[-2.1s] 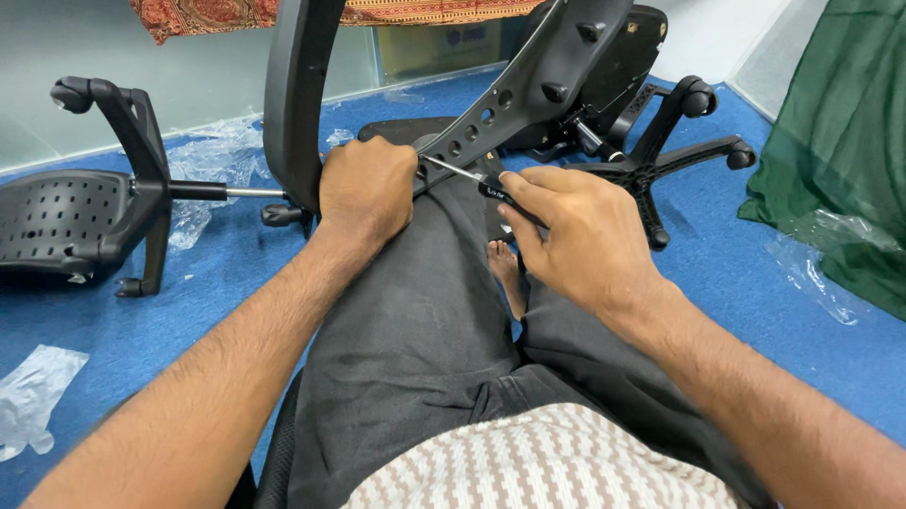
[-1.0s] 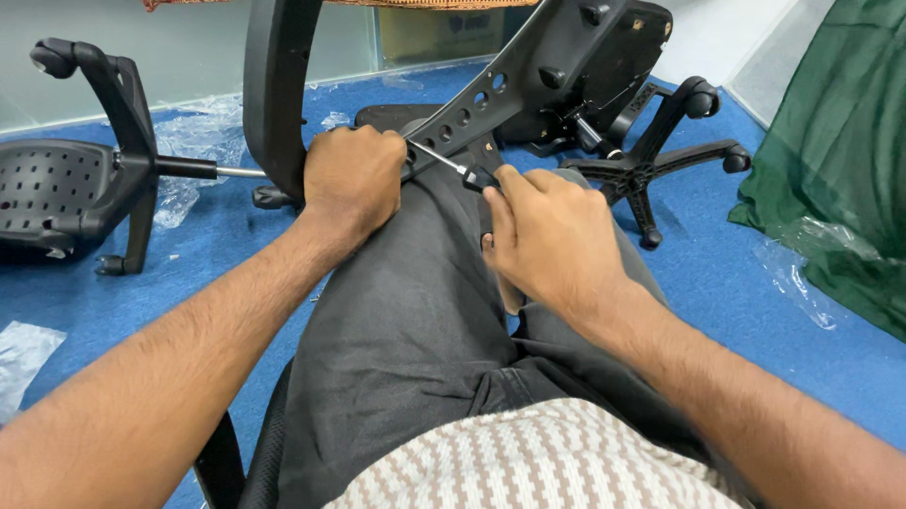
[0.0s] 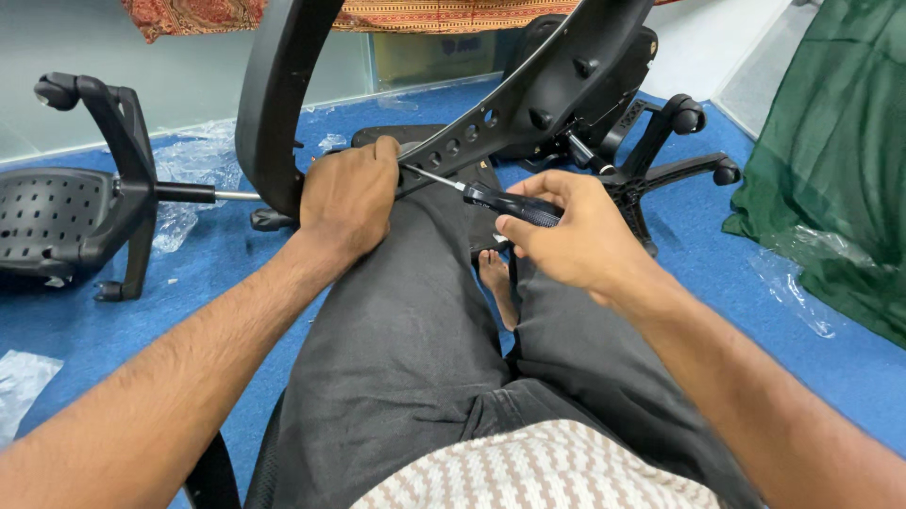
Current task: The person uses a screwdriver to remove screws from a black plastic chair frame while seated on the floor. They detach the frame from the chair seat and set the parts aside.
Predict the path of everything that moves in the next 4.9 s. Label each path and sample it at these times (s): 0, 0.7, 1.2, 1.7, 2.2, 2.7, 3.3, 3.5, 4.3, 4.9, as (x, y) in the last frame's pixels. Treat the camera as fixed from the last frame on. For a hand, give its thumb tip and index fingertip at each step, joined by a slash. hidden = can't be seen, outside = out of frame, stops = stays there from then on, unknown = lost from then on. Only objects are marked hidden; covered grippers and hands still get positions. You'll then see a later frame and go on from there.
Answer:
black-handled screwdriver: (481, 195) (458, 196) (458, 189) (453, 196) (473, 181) (521, 220) (534, 184) (552, 168) (561, 149) (547, 165)
black plastic chair frame with round holes: (422, 161) (405, 163) (419, 160) (421, 162) (416, 159) (416, 165) (406, 170) (404, 182) (396, 193) (351, 217)
left hand: (373, 188)/(383, 162) (381, 201)/(389, 161) (372, 199)/(378, 175) (373, 198)/(382, 179) (362, 197)/(380, 164) (362, 198)/(395, 153) (350, 202)/(382, 156) (352, 216)/(380, 162) (336, 228)/(370, 169) (480, 186)/(465, 164)
right hand: (506, 223)/(507, 205) (482, 205)/(483, 212) (481, 208)/(493, 200) (464, 224)/(467, 197) (497, 202)/(493, 176) (543, 242)/(541, 210) (568, 214)/(574, 181) (550, 195)/(590, 189) (529, 188)/(545, 193) (520, 201)/(535, 204)

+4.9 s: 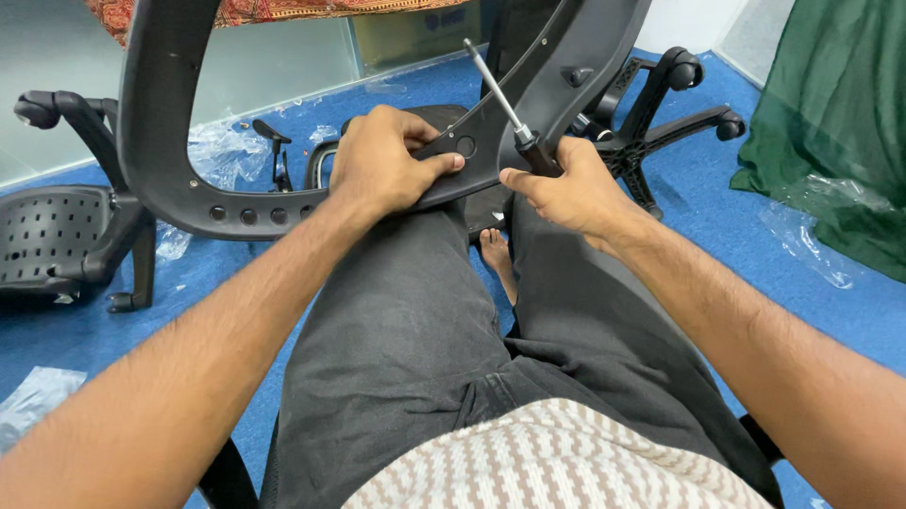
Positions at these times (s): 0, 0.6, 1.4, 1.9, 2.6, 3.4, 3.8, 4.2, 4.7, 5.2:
black-handled screwdriver: (525, 136) (519, 144) (498, 149) (495, 150) (493, 150) (490, 150) (482, 156) (479, 153) (485, 153) (483, 140)
black plastic chair frame with round holes: (328, 209) (294, 223) (288, 228) (283, 226) (282, 231) (284, 229) (276, 235) stops
left hand: (458, 165)/(441, 143) (419, 142)/(397, 137) (429, 142)/(415, 133) (426, 142)/(419, 122) (426, 141)/(419, 126) (424, 140)/(417, 121) (419, 137)/(412, 121) (416, 142)/(411, 133) stops
right hand: (501, 176)/(517, 178) (534, 171)/(535, 152) (523, 171)/(522, 146) (512, 172)/(507, 144) (510, 170)/(508, 137) (507, 179)/(517, 170) (511, 182)/(512, 177) (501, 168)/(511, 166) (501, 169)/(513, 145) (502, 167)/(518, 137)

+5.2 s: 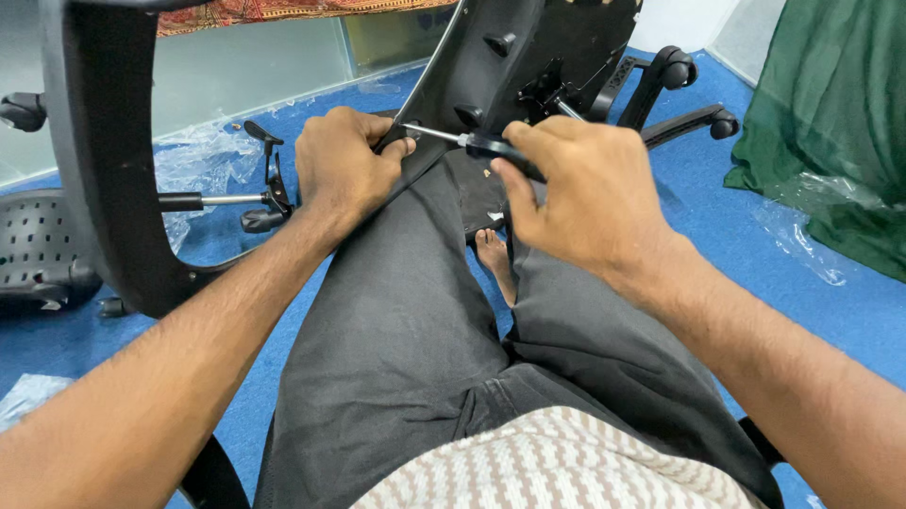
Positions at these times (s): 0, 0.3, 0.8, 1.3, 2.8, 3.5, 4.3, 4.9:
black-handled screwdriver: (480, 144) (483, 152) (507, 114) (495, 96) (531, 126) (559, 119) (498, 139) (472, 172)
black plastic chair frame with round holes: (263, 245) (261, 246) (260, 239) (294, 249) (277, 209) (320, 218) (284, 211) (285, 181)
left hand: (407, 143)/(404, 134) (407, 143)/(401, 129) (402, 141)/(392, 124) (390, 148)/(381, 135) (340, 228)/(322, 179) (422, 230)/(390, 197) (431, 209)/(415, 198) (432, 189)/(414, 175)
right hand: (500, 171)/(516, 141) (504, 148)/(497, 166) (539, 127)/(533, 119) (533, 126)/(517, 100) (506, 163)/(535, 191) (535, 154)/(538, 175) (484, 188)/(493, 126) (458, 243)/(520, 125)

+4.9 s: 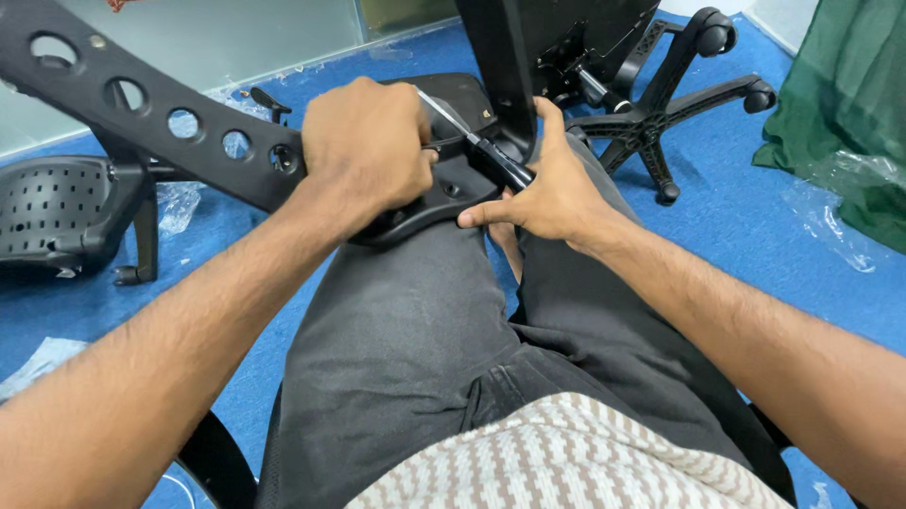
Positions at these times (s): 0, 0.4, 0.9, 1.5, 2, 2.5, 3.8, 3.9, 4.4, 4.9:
black-handled screwdriver: (478, 146) (491, 140) (478, 151) (530, 168) (493, 177) stops
black plastic chair frame with round holes: (283, 156) (289, 164) (286, 164) (282, 166) (278, 176) (279, 175) (281, 187) (281, 191) stops
left hand: (436, 163)/(417, 149) (450, 232)/(413, 149) (449, 222)/(410, 157) (447, 205)/(410, 134) (446, 202)/(404, 132) (445, 205)/(402, 137) (437, 205)/(405, 134) (441, 206)/(409, 121) (438, 205)/(389, 148) (439, 203)/(387, 148)
right hand: (464, 220)/(530, 94) (471, 219)/(530, 88) (469, 209)/(535, 75) (545, 189)/(547, 204) (505, 196)/(508, 211) (504, 191)/(508, 204) (518, 175)/(509, 192) (527, 183)/(523, 185) (524, 171)/(527, 183) (524, 179)/(520, 196)

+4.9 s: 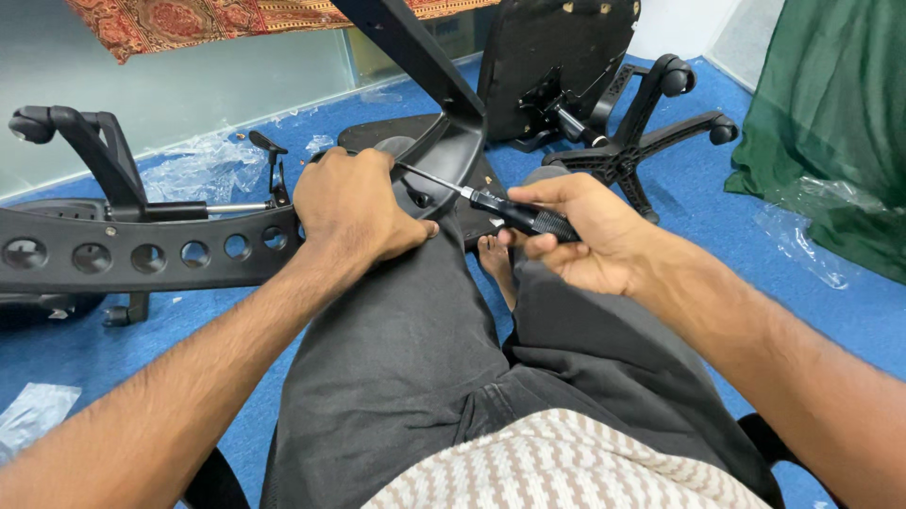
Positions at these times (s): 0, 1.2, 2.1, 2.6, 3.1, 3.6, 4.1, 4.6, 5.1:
black-handled screwdriver: (484, 202) (479, 198) (481, 203) (468, 208) (481, 199) (473, 201) (485, 212) (538, 168) (536, 161)
right hand: (509, 207)/(506, 223) (505, 199)/(495, 212) (486, 224)/(512, 224) (478, 211)/(489, 222) (495, 212)/(496, 217) (483, 201)/(491, 237) (492, 204)/(492, 236) (556, 176)/(546, 188) (555, 169)/(546, 174)

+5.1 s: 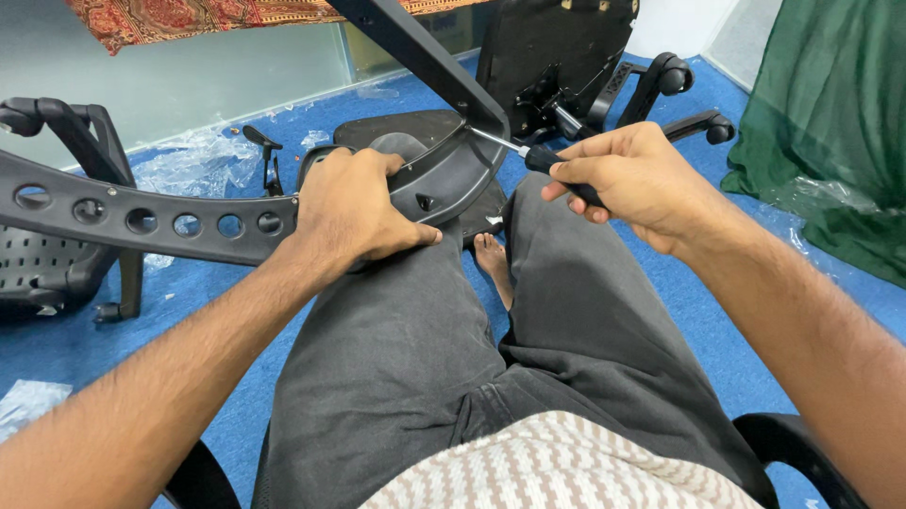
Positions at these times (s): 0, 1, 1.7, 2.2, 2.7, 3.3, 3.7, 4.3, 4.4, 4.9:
black-handled screwdriver: (538, 158) (574, 180) (575, 206) (589, 198) (594, 199) (576, 209) (572, 202) (564, 154) (556, 159) (540, 166)
black plastic chair frame with round holes: (269, 219) (285, 207) (304, 208) (315, 188) (319, 193) (323, 204) (310, 207) (278, 135) (276, 135) (276, 210)
left hand: (434, 239)/(392, 170) (438, 267)/(411, 209) (505, 250)/(437, 227) (511, 252)/(476, 228) (514, 244)/(469, 218) (534, 214)/(509, 212) (547, 229)/(499, 241) (477, 200)/(429, 180) (465, 203)/(429, 158) (469, 212)/(441, 138)
right hand: (557, 167)/(547, 172) (589, 197)/(592, 167) (587, 222)/(586, 202) (609, 215)/(596, 188) (616, 219)/(601, 186) (602, 233)/(582, 197) (599, 225)/(583, 190) (587, 177)/(591, 148) (576, 181)/(578, 156) (553, 185)/(559, 156)

